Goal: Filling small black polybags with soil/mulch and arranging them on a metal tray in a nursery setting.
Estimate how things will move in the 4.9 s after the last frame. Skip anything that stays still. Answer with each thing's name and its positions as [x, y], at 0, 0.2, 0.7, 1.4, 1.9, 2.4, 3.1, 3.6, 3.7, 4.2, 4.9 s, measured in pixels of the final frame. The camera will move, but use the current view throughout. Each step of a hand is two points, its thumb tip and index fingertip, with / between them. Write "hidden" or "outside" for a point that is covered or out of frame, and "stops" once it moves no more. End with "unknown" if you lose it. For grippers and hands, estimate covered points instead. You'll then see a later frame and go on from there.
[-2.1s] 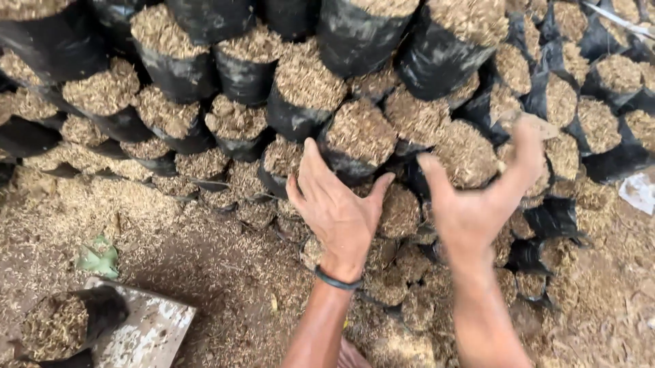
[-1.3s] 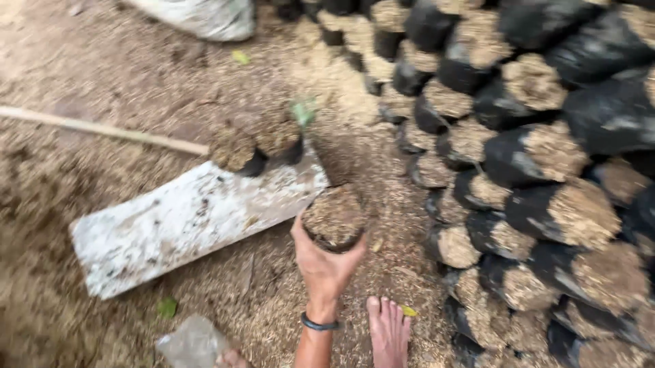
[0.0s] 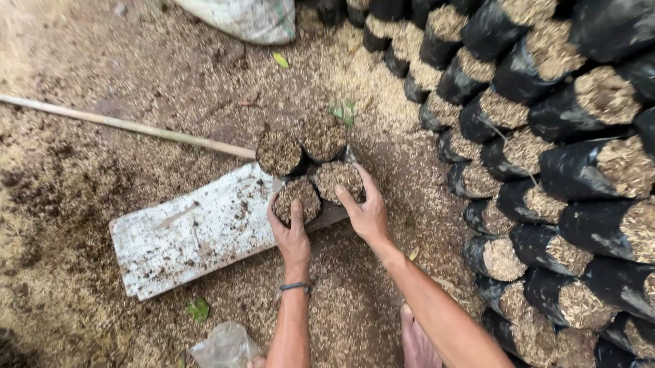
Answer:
black polybag of lumpy soil: [338, 182] [340, 184] [340, 184] [405, 241] [397, 243] [394, 247] [401, 240] [401, 240] [401, 240] [401, 240] hidden
left hand: [297, 201]/[275, 193] [294, 207]/[269, 202] [309, 243]/[289, 234] [406, 261]/[393, 221] [405, 279]/[379, 225] [397, 274]/[384, 226] [375, 262]/[376, 226] [401, 229]/[416, 218] [395, 221]/[413, 209] [378, 223]/[391, 217] [394, 232]/[397, 223]
right hand: [336, 189]/[355, 165] [326, 216]/[344, 166] [326, 208]/[338, 166] [393, 262]/[406, 227] [376, 261]/[385, 246] [384, 266]/[389, 251] [386, 268]/[388, 252] [433, 215]/[415, 229] [434, 215]/[416, 228] [442, 223]/[428, 224] [432, 225]/[414, 218]

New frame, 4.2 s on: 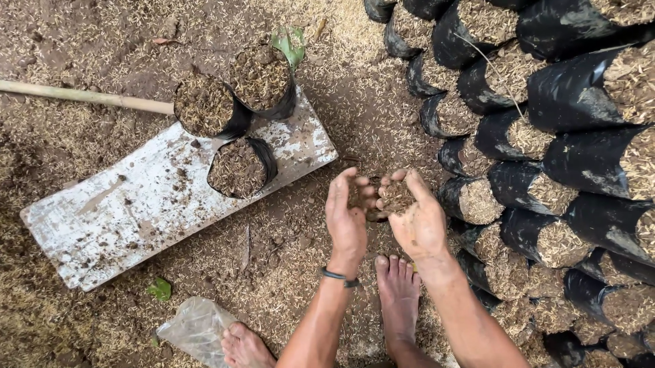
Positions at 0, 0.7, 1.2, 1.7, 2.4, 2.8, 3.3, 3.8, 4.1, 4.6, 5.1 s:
left hand: [339, 180]/[354, 170] [358, 188]/[362, 176] [365, 176]/[376, 191] [374, 173]/[384, 186] [360, 173]/[373, 182] [355, 174]/[372, 183] [351, 173]/[369, 184] [360, 176]/[372, 185] [361, 175]/[372, 192] [371, 174]/[382, 186] [352, 174]/[363, 179]
right hand: [412, 172]/[397, 175] [400, 177]/[380, 170] [390, 189]/[378, 196] [369, 198]/[362, 193] [367, 206]/[358, 196] [367, 207]/[361, 196] [379, 185]/[357, 185] [365, 202]/[356, 194] [377, 187]/[360, 203] [378, 187]/[371, 203] [381, 188]/[373, 187]

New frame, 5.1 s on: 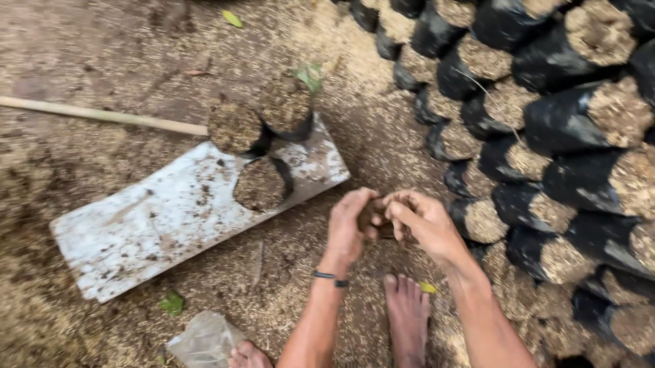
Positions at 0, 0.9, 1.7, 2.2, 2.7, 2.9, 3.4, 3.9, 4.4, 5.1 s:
black polybag of lumpy soil: [381, 217] [381, 217] [381, 217] [381, 217] [381, 217] [381, 217] [384, 214] [403, 218] [412, 211] [415, 222]
left hand: [366, 190]/[375, 195] [345, 193]/[357, 201] unknown
right hand: [393, 202]/[385, 202] [383, 206]/[381, 220] unknown

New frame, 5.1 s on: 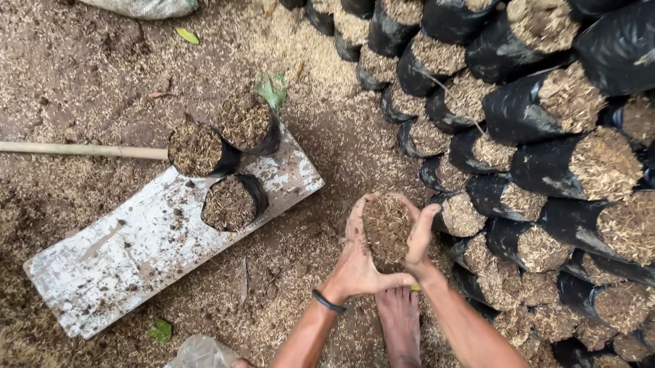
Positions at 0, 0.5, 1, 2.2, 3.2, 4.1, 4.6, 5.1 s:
black polybag of lumpy soil: [388, 229] [369, 225] [403, 226] [336, 219] [347, 223] [347, 223] [347, 223] [355, 208]
left hand: [410, 278]/[373, 196] [389, 264]/[359, 205] [387, 240]/[393, 222] [110, 327]/[56, 343] [97, 317]/[67, 326] [138, 304]/[148, 326] [369, 252]/[357, 215] [362, 234]/[339, 181]
right hand: [437, 216]/[377, 196] [421, 207]/[369, 201] [413, 210]/[397, 206] [322, 231]/[351, 207] [360, 249]/[388, 234] [347, 261]/[349, 260] [343, 200]/[330, 203] [426, 173]/[412, 172]

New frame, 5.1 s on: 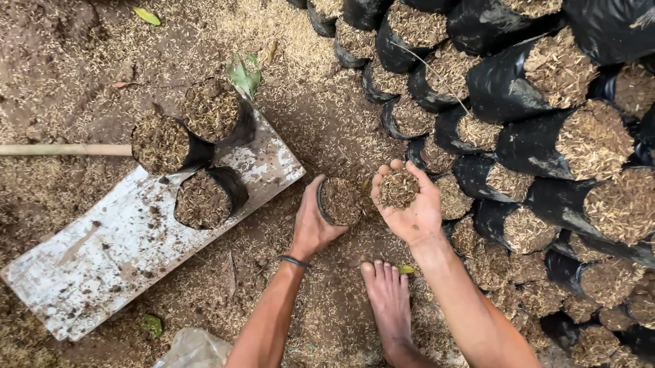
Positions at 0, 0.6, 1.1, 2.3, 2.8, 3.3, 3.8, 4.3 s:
black polybag of lumpy soil: [339, 201] [354, 209] [351, 207] [356, 211] [297, 182] [260, 165] stops
left hand: [347, 228]/[320, 174] [379, 235]/[342, 184] [378, 229]/[348, 183] [258, 239]/[222, 232] [199, 239]/[183, 222] [269, 233]/[234, 226] outside outside
right hand: [410, 163]/[395, 163] [388, 166]/[374, 180] [352, 218]/[345, 215] [342, 254]/[367, 184] [281, 221]/[313, 167] [296, 215]/[319, 166] outside outside

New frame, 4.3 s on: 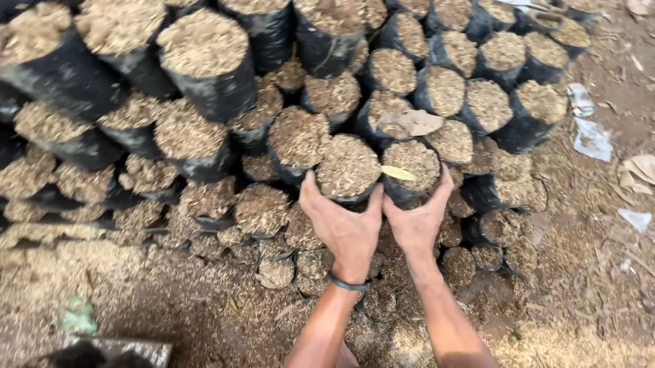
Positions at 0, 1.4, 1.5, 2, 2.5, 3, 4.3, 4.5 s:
black polybag of pale mulch: [348, 171] outside outside outside outside stops
black polybag of mulch with yellow leaf: [410, 171] outside outside outside outside outside outside outside
left hand: [379, 188]/[308, 169] outside outside outside outside outside outside outside/[179, 357]
right hand: [378, 189]/[444, 158] outside outside outside outside outside outside/[179, 351] [224, 307]/[256, 276]

